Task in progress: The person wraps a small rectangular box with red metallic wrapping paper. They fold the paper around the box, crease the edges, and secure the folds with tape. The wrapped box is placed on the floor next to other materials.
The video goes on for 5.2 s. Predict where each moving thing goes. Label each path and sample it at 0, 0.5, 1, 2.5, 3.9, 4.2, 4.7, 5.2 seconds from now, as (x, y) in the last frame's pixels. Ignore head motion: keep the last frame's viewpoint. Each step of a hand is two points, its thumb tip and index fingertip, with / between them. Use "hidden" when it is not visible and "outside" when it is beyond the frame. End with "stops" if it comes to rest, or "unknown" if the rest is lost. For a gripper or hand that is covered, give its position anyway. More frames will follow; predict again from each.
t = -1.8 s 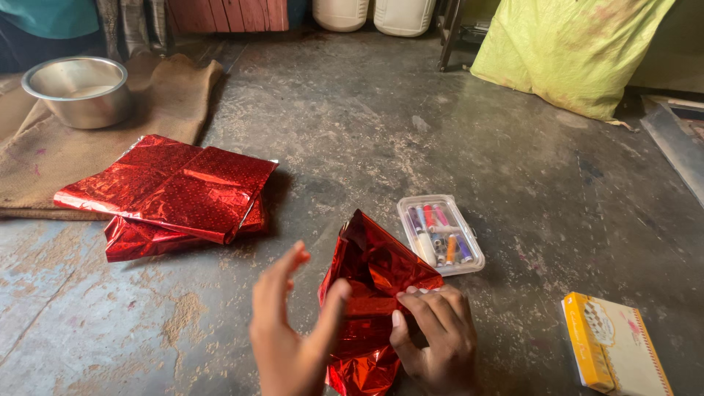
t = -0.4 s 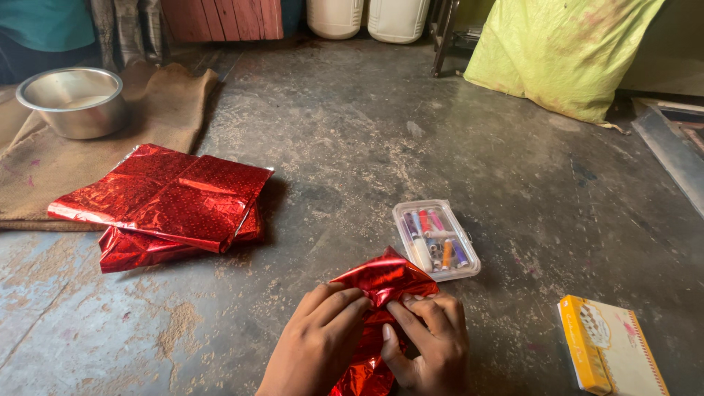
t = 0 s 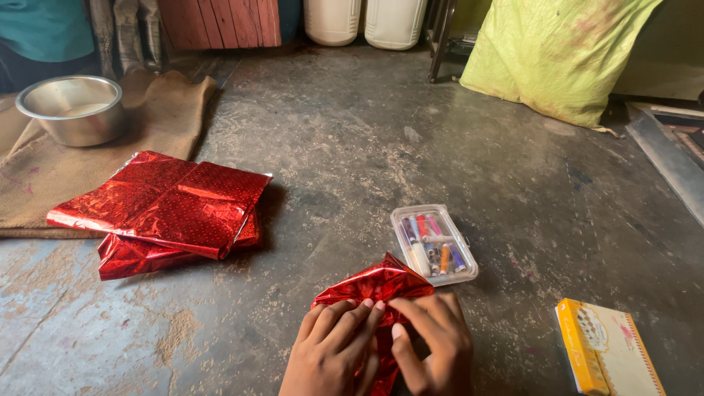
red metallic wrapping sheet with silver backing: (380, 324) (384, 322) (387, 321) (366, 323) (358, 317) (355, 320) (360, 315) (360, 318)
left hand: (372, 348)/(378, 301) (376, 347)/(384, 306) (376, 351)/(380, 309) (379, 304)/(365, 262) (342, 323)/(319, 300) (346, 329)/(326, 304) (352, 327)/(317, 297) (344, 325)/(309, 299)
right hand: (399, 329)/(397, 299) (396, 269)/(385, 259) (394, 288)/(383, 266) (386, 317)/(385, 298) (391, 297)/(405, 269) (372, 303)/(382, 277) (382, 305)/(378, 290) (391, 304)/(406, 294)

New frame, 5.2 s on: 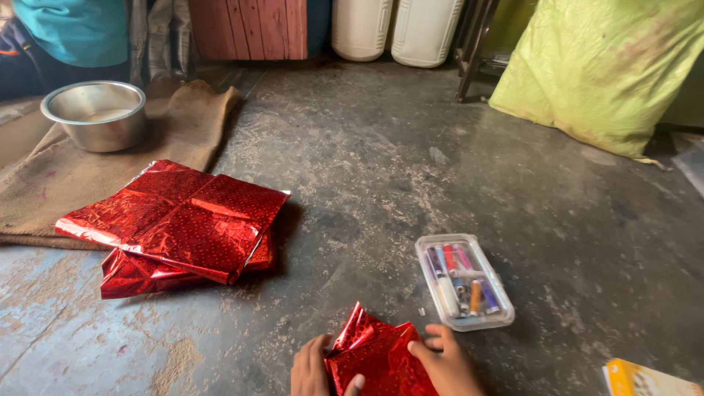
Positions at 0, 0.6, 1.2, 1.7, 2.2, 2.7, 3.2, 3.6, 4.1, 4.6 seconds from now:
red metallic wrapping sheet with silver backing: (380, 361) (399, 349) outside outside outside outside outside outside outside outside
left hand: (362, 371)/(324, 336) (364, 343)/(337, 317) (402, 387)/(376, 371) (395, 390)/(371, 335) (378, 358)/(374, 328) (434, 368)/(418, 319) (388, 392)/(345, 345) outside/(378, 368) (414, 331)/(394, 295) outside/(418, 393)
right hand: (415, 347)/(431, 334) (462, 363)/(463, 335) (491, 394)/(497, 367) outside outside outside outside outside outside outside

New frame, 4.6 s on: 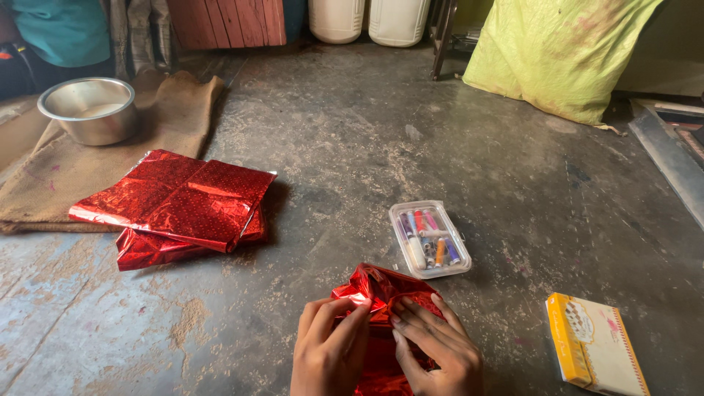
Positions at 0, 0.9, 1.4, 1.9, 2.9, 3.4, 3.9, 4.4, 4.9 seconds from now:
red metallic wrapping sheet with silver backing: (381, 330) (395, 337) (395, 335) stops
left hand: (366, 315)/(366, 299) (375, 343)/(382, 318) (376, 339)/(382, 319) (384, 334)/(382, 327) (381, 342)/(381, 333) (382, 343)/(380, 339) (384, 338)/(382, 339) stops
right hand: (401, 335)/(395, 318) (394, 295)/(385, 287) (396, 298)/(377, 281) (409, 255)/(400, 247) (397, 293)/(392, 269) (384, 291)/(392, 284) (372, 283)/(400, 261) (391, 276)/(404, 250) (391, 299)/(388, 285)

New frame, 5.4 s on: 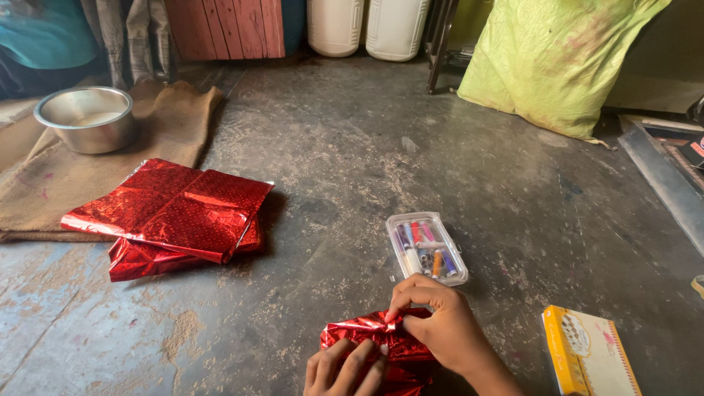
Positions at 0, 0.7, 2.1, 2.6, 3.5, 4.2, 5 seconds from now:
red metallic wrapping sheet with silver backing: (391, 354) (386, 353) (383, 356) (380, 353) (397, 368) (398, 340) (371, 359)
left hand: (386, 363)/(380, 353) (370, 311)/(370, 305) (363, 331)/(362, 327) (359, 320)/(349, 310) (381, 358)/(389, 325) (396, 326)/(386, 289) (325, 348)/(312, 326)
right hand: (403, 323)/(394, 317) (396, 316)/(398, 309) (409, 327)/(401, 327) (410, 339)/(402, 324) (413, 357)/(403, 329) (453, 300)/(451, 282) (443, 335)/(438, 323)

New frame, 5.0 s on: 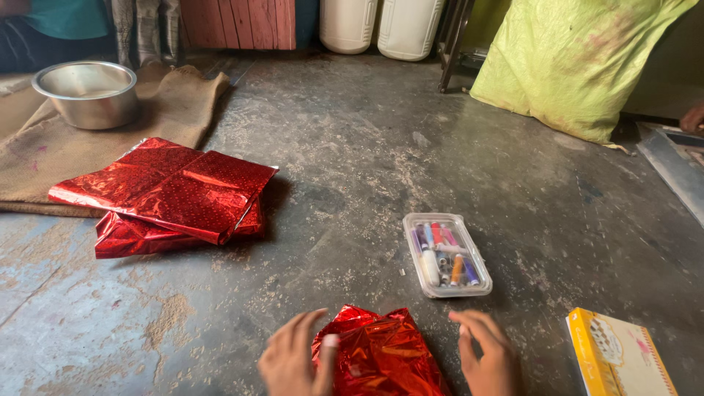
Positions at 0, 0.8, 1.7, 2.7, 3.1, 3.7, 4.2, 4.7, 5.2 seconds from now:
red metallic wrapping sheet with silver backing: (380, 354) (358, 366) (353, 372) (355, 365) (352, 367) (367, 380) (369, 394) outside (366, 386)
left hand: (329, 339)/(314, 316) (335, 395)/(302, 335) outside/(297, 340) outside/(296, 346) outside/(298, 343) outside/(298, 371) outside/(310, 369) outside outside
right hand: (460, 332)/(454, 318) (373, 391)/(392, 331) outside/(384, 333) outside/(384, 337) outside/(383, 336) (401, 390)/(429, 343) outside/(419, 378) outside outside

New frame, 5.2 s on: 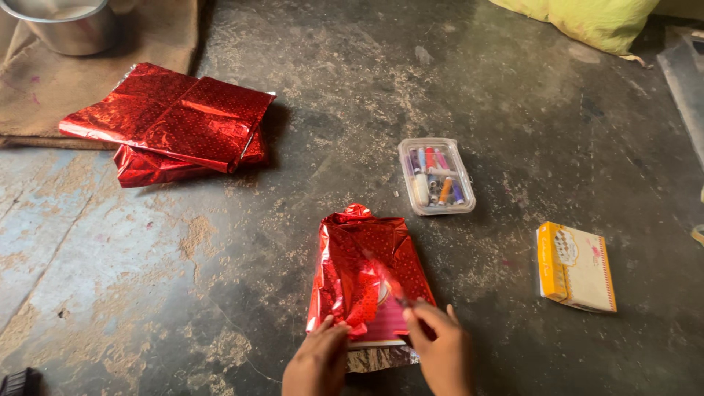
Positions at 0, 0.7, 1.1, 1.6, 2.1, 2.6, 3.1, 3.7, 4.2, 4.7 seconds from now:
red metallic wrapping sheet with silver backing: (368, 284) (372, 275) (363, 277) (366, 270) (366, 270) (371, 266) (370, 270) (371, 271) (403, 269) (408, 270)
pink Shivalay sweet box: (380, 303) (380, 303) (363, 280) (362, 260) (359, 263) (366, 259) (370, 258) (371, 260) (371, 259) (385, 239)
left hand: (345, 338)/(347, 327) (271, 331)/(248, 331) (360, 338)/(349, 307) (362, 338)/(345, 300) (365, 341)/(341, 295) (266, 273)/(248, 277) (244, 281)/(227, 281) (257, 279)/(246, 278) (319, 239)/(319, 242) (355, 276)/(364, 256)
right hand: (410, 313)/(413, 307) (420, 327)/(448, 289) (381, 345)/(381, 291) (384, 323)/(381, 281) (363, 297)/(377, 254) (358, 295)/(373, 252) (359, 293)/(374, 252) (359, 293)/(375, 253) (361, 295)/(375, 252) (402, 289)/(386, 245)

